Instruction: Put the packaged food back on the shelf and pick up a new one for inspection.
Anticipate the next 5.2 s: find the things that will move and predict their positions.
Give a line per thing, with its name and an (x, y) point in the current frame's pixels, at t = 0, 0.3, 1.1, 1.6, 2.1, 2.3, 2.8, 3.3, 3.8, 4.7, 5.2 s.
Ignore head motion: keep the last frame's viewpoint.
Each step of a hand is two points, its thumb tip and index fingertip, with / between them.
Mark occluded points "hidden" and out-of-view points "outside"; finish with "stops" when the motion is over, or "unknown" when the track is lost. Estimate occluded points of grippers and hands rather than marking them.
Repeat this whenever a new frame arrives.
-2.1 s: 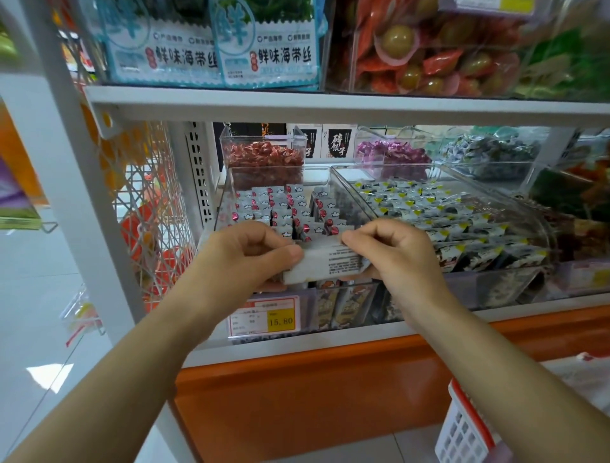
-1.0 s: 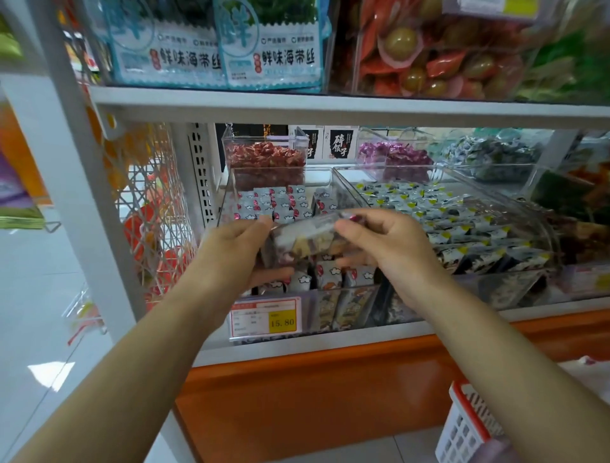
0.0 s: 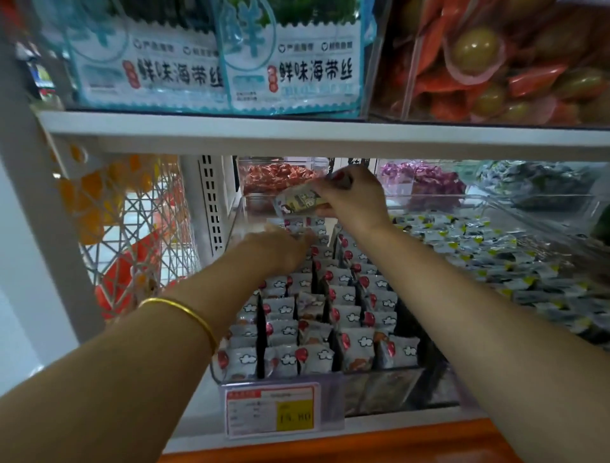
small cartoon-printed snack packet: (307, 196) (265, 206) hidden hidden hidden hidden hidden hidden hidden hidden hidden
small cartoon-printed snack packet: (281, 362) (281, 362) (281, 362) (289, 357) (303, 336) (353, 302) (346, 299) (343, 301) (345, 307) (345, 360) (346, 353)
left hand: (312, 231)/(279, 232) (305, 255)/(288, 232) (277, 285)/(262, 247) (266, 331)/(267, 286) (266, 311)/(268, 274) (304, 325)/(300, 275) (273, 296)/(289, 297) (267, 295)/(285, 316) (282, 299)/(292, 295) (319, 355)/(301, 350) (310, 349)/(312, 319)
right hand: (311, 181)/(325, 182) (257, 194)/(269, 190) (296, 246)/(285, 242) (271, 347)/(275, 334) (336, 277)/(333, 289) (413, 269)/(411, 277) (411, 291)/(416, 301) (407, 293)/(403, 303) (408, 301)/(403, 300) (366, 316)/(364, 340) (372, 319)/(375, 344)

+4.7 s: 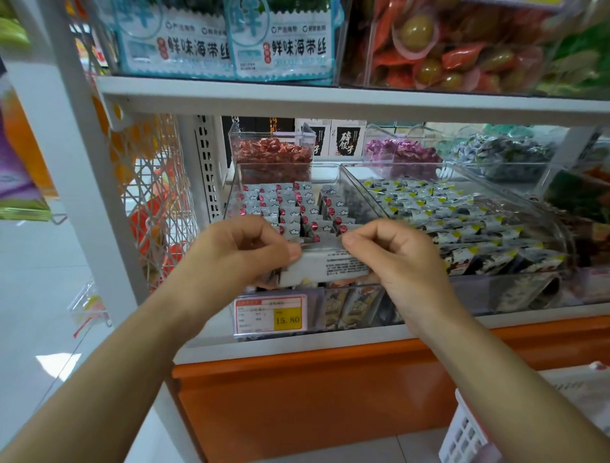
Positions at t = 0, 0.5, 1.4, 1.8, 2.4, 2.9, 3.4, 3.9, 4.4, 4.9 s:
small cartoon-printed snack packet: (322, 263) (323, 261) (322, 225) (293, 240) (273, 278) stops
small cartoon-printed snack packet: hidden hidden hidden hidden hidden (267, 258) (316, 222) (315, 222) (321, 231) (326, 249)
left hand: (303, 250)/(290, 260) (297, 254)/(298, 237) (250, 233)/(256, 217) (245, 255)/(259, 242) (237, 244)/(255, 226) (234, 240)/(254, 223) (272, 221)/(273, 198) (266, 217)/(270, 217) (286, 230)/(293, 220) (302, 247)/(303, 219)
right hand: (338, 237)/(336, 250) (343, 240)/(344, 255) (348, 215)/(352, 206) (301, 227)/(305, 205) (256, 277)/(261, 266) (262, 248)/(263, 247) (365, 196)/(359, 202) (358, 238)/(353, 228) (359, 224)/(362, 224) (349, 230)/(346, 234)

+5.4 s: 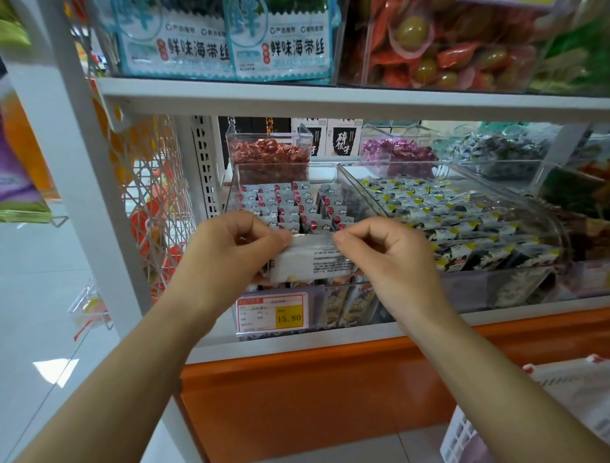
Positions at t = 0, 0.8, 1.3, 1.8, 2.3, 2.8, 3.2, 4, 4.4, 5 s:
small cartoon-printed snack packet: (310, 258) (327, 225) (282, 235) (273, 261) (273, 261) hidden hidden hidden hidden hidden
small cartoon-printed snack packet: hidden hidden hidden (272, 245) (275, 233) (318, 222) (317, 214) (318, 228) (322, 243) (307, 254)
left hand: (289, 230)/(282, 250) (275, 260)/(278, 250) (253, 263)/(270, 264) (229, 248)/(248, 236) (229, 230)/(248, 219) (274, 224)/(280, 222) (272, 219)/(277, 212) (298, 240)/(297, 205) (296, 236)/(298, 212) (283, 231)/(285, 243)
right hand: (333, 234)/(330, 247) (348, 203)/(345, 214) (262, 223)/(276, 194) (285, 217)/(267, 218) (274, 202)/(278, 204) (362, 204)/(356, 208) (359, 227)/(356, 214) (353, 226)/(350, 212) (342, 225)/(340, 226) (330, 229)/(327, 239)

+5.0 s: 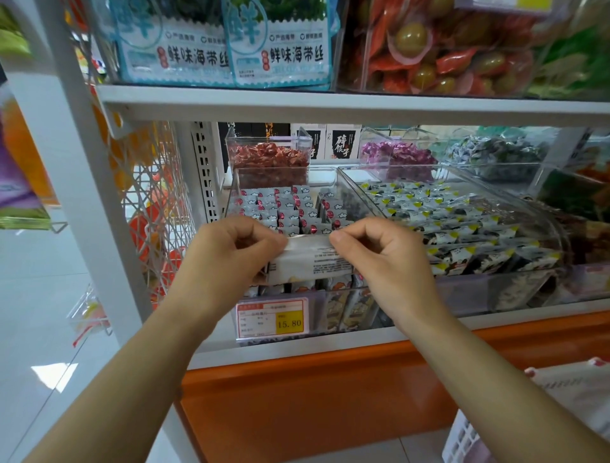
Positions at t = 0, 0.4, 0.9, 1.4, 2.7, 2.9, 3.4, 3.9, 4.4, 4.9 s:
small cartoon-printed snack packet: (307, 260) (301, 233) (322, 219) (276, 232) hidden hidden hidden hidden hidden hidden
small cartoon-printed snack packet: hidden hidden hidden hidden (293, 207) (314, 218) (328, 222) (336, 219) (329, 225) (335, 240)
left hand: (283, 236)/(285, 249) (273, 226)/(278, 212) (283, 261)/(278, 244) (267, 256)/(261, 233) (250, 219)/(253, 198) (266, 218)/(272, 212) (277, 215)/(281, 225) (288, 227)/(290, 227) (300, 229)/(299, 217) (306, 240)/(310, 208)
right hand: (329, 235)/(327, 245) (322, 237)/(319, 207) (340, 210)/(352, 195) (258, 232)/(266, 214) (324, 175)/(325, 182) (357, 195)/(352, 201) (374, 234)/(371, 221) (377, 224)/(382, 212) (364, 227)/(358, 205) (357, 224)/(356, 232)

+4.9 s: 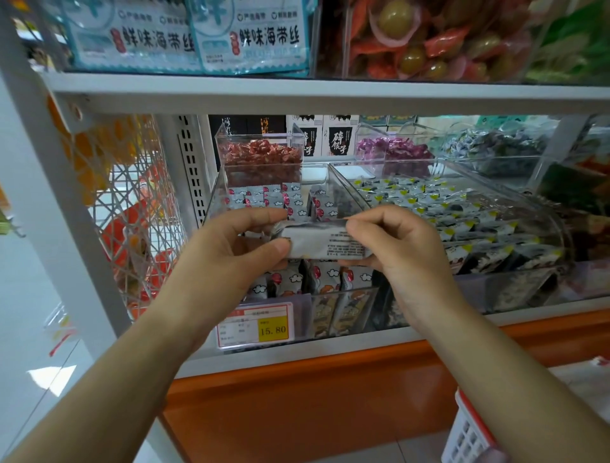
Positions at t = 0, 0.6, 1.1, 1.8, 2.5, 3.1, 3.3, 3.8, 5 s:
small cartoon-printed snack packet: (319, 241) (306, 262) (314, 256) (325, 207) (259, 219) hidden hidden hidden hidden
small cartoon-printed snack packet: hidden hidden hidden hidden hidden (254, 220) (251, 212) (301, 220) (326, 218)
left hand: (287, 241)/(292, 206) (283, 239)/(279, 259) (277, 244)/(282, 224) (252, 203)/(247, 182) (269, 271)/(248, 226) (251, 274)/(230, 225) (252, 269)/(231, 221) (258, 223)/(258, 206) (280, 240)/(280, 235)
right hand: (343, 223)/(342, 232) (329, 231)/(328, 241) (342, 242)/(331, 252) (344, 204)/(348, 185) (245, 204)/(254, 188) (245, 215)/(245, 216) (242, 201)/(245, 203) (344, 198)/(337, 202) (380, 212)/(383, 211)

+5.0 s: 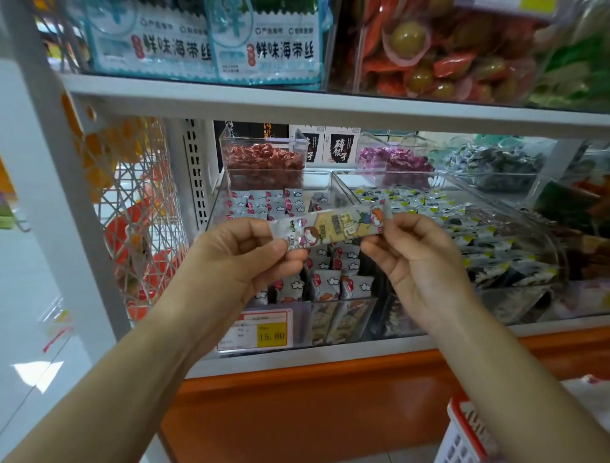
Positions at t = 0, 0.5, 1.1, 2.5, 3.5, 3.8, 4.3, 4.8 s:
small cartoon-printed snack packet: (330, 227) (315, 243) (320, 265) (304, 233) hidden hidden hidden hidden
small cartoon-printed snack packet: hidden hidden hidden hidden hidden (256, 214) (314, 212) (323, 231)
left hand: (285, 247)/(284, 243) (287, 238)/(273, 227) (304, 252)/(296, 249) (259, 208)/(268, 213) (257, 260)/(232, 223) (257, 258)/(236, 224) (268, 225)/(259, 200) (271, 224)/(275, 236)
right hand: (382, 224)/(386, 223) (348, 240)/(348, 230) (342, 234)/(342, 251) (321, 236)/(327, 206) (258, 191)/(251, 191) (249, 209)/(254, 209) (352, 192)/(352, 196) (369, 233)/(364, 226)

